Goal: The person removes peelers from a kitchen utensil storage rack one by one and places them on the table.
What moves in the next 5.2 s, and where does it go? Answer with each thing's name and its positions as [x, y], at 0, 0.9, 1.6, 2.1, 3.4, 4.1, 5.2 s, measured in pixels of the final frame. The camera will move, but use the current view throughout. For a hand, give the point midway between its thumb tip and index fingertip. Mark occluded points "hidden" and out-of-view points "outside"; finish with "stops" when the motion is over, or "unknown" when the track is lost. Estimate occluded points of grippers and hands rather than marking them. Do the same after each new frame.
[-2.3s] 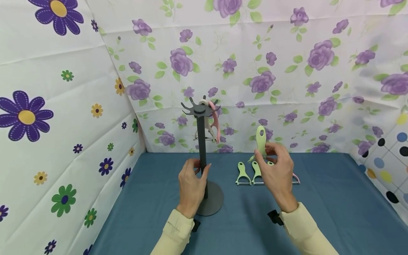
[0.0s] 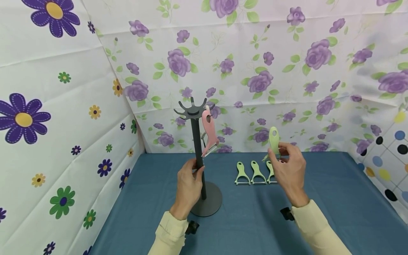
green peeler: [274, 143] [279, 144] [284, 143] [287, 145] [293, 148] [296, 150] [298, 152]
right hand: [268, 146] [273, 148] [278, 148] [281, 148] [287, 153] [290, 154] [293, 155]

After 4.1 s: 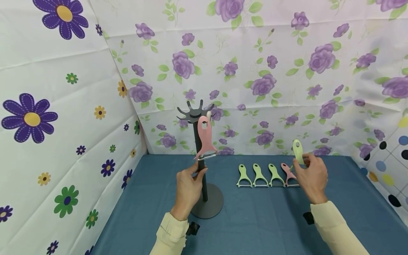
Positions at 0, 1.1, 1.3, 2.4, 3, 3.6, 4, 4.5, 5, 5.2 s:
green peeler: [298, 153] [301, 155] [301, 156] [305, 159] [306, 161] [305, 164] [305, 166] stops
right hand: [293, 157] [296, 158] [297, 159] [301, 163] [303, 164] [303, 167] [303, 169] stops

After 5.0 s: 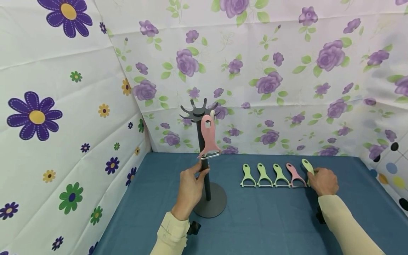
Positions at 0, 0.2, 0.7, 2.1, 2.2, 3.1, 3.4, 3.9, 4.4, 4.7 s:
right hand: [308, 171] [308, 171] [308, 172] [308, 172] [308, 172] [305, 170] [304, 170] [301, 167] [299, 166] [297, 165]

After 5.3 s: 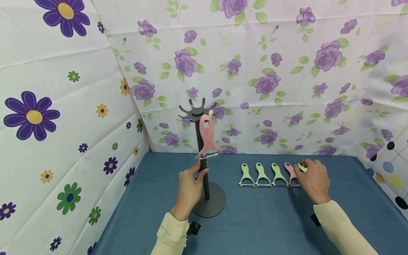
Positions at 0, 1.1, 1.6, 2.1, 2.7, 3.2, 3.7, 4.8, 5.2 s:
right hand: [293, 164] [288, 162] [285, 160] [283, 158] [280, 156] [278, 155] [275, 154] [266, 151] [264, 151]

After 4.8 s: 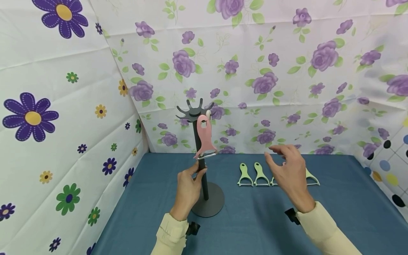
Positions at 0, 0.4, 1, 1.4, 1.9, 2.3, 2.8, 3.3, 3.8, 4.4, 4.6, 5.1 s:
right hand: [263, 151] [261, 151] [258, 150] [256, 149] [255, 149] [251, 149] [247, 148] [241, 147] [236, 148] [231, 147] [228, 146] [221, 146]

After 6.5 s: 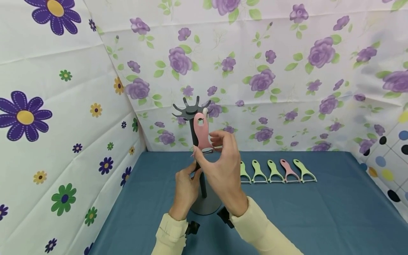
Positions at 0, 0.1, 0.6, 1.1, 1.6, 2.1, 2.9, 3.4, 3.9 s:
pink peeler: [203, 135] [203, 135] [203, 136] [204, 135] [207, 139] [214, 141] [227, 144] [236, 145] [243, 147]
right hand: [200, 140] [200, 141] [200, 141] [201, 141] [203, 144] [210, 146] [223, 148] [231, 150] [239, 152]

